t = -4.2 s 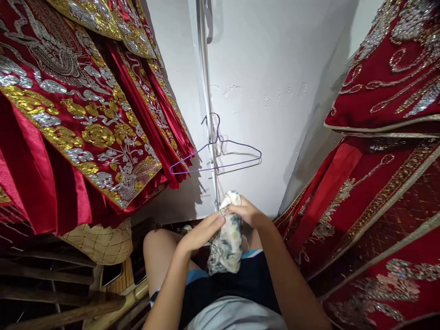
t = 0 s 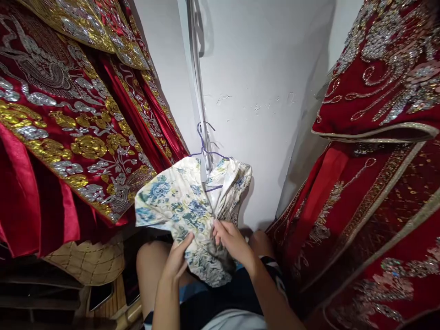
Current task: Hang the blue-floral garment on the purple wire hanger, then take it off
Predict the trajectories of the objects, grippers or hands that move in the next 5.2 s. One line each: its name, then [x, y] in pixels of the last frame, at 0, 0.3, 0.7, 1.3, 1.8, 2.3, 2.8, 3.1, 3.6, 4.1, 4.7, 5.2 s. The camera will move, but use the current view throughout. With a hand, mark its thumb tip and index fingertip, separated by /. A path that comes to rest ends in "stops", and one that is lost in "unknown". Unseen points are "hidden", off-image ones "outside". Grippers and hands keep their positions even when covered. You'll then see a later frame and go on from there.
blue-floral white garment: [199, 215] [201, 213] [200, 214] [205, 206] [206, 209] [206, 208] [222, 207] [225, 228] [222, 256] [204, 227] [205, 225] [219, 214]
right hand: [216, 220]/[217, 236] [215, 224]/[219, 236] [215, 227]/[219, 239] [208, 219]/[210, 226] [207, 168]/[206, 175] [211, 190]/[216, 196] [224, 220]/[227, 227] [226, 230]/[231, 238] [215, 241]/[211, 229] [216, 180]/[212, 181] [227, 190]/[225, 190] [252, 172]/[254, 171]

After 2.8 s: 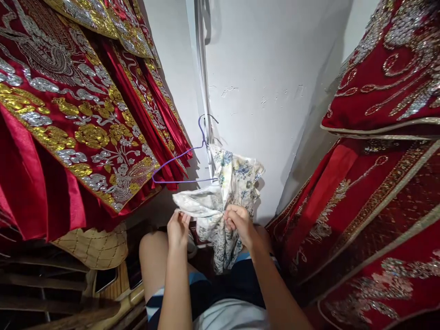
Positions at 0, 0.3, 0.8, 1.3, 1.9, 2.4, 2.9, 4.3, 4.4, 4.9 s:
blue-floral white garment: [223, 202] [226, 222] [222, 249] [205, 221] [206, 218] [220, 209] [218, 209] [211, 198] [207, 201] [208, 208]
purple wire hanger: [203, 160] [203, 160] [203, 160] [203, 160] [217, 158] [210, 152] [206, 153] [221, 146] [208, 147] [211, 160]
left hand: [180, 207]/[179, 213] [189, 205]/[192, 210] [217, 218]/[224, 210] [168, 219]/[167, 224] [180, 170]/[186, 162] [168, 164]/[167, 161] [170, 170]/[172, 171] unknown
right hand: [225, 214]/[228, 222] [226, 224]/[232, 233] [216, 234]/[212, 223] [218, 175]/[214, 176] [229, 185]/[227, 185] [255, 168]/[257, 167] [269, 169]/[258, 173] [276, 157]/[270, 160] [269, 156]/[264, 158] [239, 209]/[237, 217]

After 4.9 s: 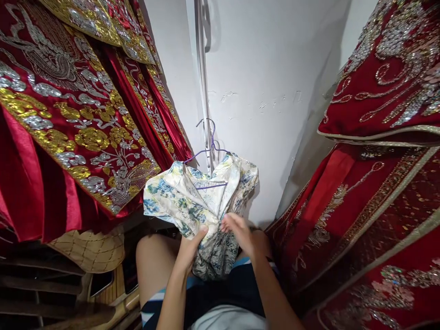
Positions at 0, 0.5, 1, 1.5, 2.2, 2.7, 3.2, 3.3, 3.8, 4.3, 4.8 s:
blue-floral white garment: [206, 211] [206, 209] [211, 202] [212, 207] [208, 203] [227, 201] [226, 244] [222, 253] [215, 223] [213, 221] [212, 217]
left hand: [207, 227]/[200, 216] [201, 226]/[193, 220] [218, 230]/[220, 231] [217, 219]/[217, 217] [156, 164]/[159, 164] [193, 204]/[194, 206] [226, 206]/[227, 207] [221, 206]/[222, 207] [198, 226]/[191, 237] [172, 211]/[167, 212] [173, 190]/[165, 195]
right hand: [238, 212]/[236, 220] [217, 223]/[220, 238] [217, 214]/[214, 223] [215, 166]/[212, 173] [217, 199]/[215, 208] [233, 211]/[232, 220] unknown

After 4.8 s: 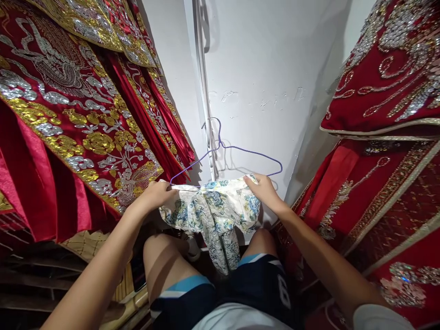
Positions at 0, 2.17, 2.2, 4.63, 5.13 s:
blue-floral white garment: [214, 215] [223, 212] [223, 212] [199, 223] [205, 215]
purple wire hanger: [223, 161] [213, 159] [213, 159] hidden [206, 164]
left hand: [176, 190]/[168, 195] [186, 164]/[183, 163] [185, 164]/[182, 166] unknown

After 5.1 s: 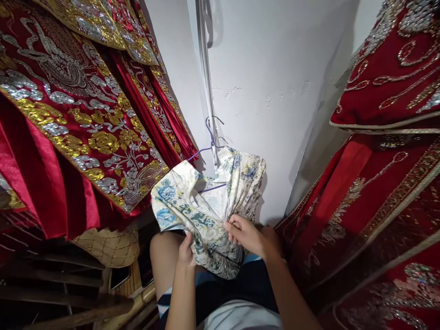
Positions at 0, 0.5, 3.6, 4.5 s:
blue-floral white garment: [210, 213] [211, 210] [231, 235] [216, 219]
purple wire hanger: [212, 163] [212, 163] [212, 163] [221, 160]
left hand: [200, 224]/[204, 216] [195, 217]/[189, 216] unknown
right hand: [224, 222]/[230, 230] [226, 227]/[229, 237] [230, 211]/[227, 207] [233, 183]/[238, 187]

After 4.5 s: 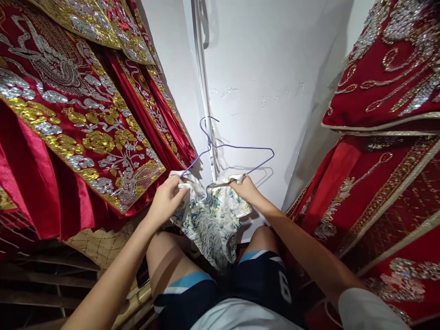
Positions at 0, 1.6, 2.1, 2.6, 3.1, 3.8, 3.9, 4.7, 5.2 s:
blue-floral white garment: [212, 218] [218, 209] [221, 197] [159, 264] [218, 206] [210, 208] [207, 207] [206, 207] [216, 201]
purple wire hanger: [217, 160] [207, 156] [193, 147] [167, 211] [230, 157] [212, 160] stops
left hand: [187, 187]/[183, 192] [171, 164]/[175, 162] [179, 158]/[174, 169] [191, 160]/[197, 187] [172, 193]/[194, 189] [203, 221]/[192, 210] [207, 222]/[196, 210] [197, 226]/[177, 221] [222, 230]/[223, 235]
right hand: [228, 183]/[234, 187] [267, 168]/[258, 170] [261, 145]/[244, 149] [223, 197]/[220, 193] [282, 170]/[279, 173] [272, 196]/[273, 193] [242, 206]/[238, 212] [216, 222]/[217, 234] [221, 192]/[218, 198]

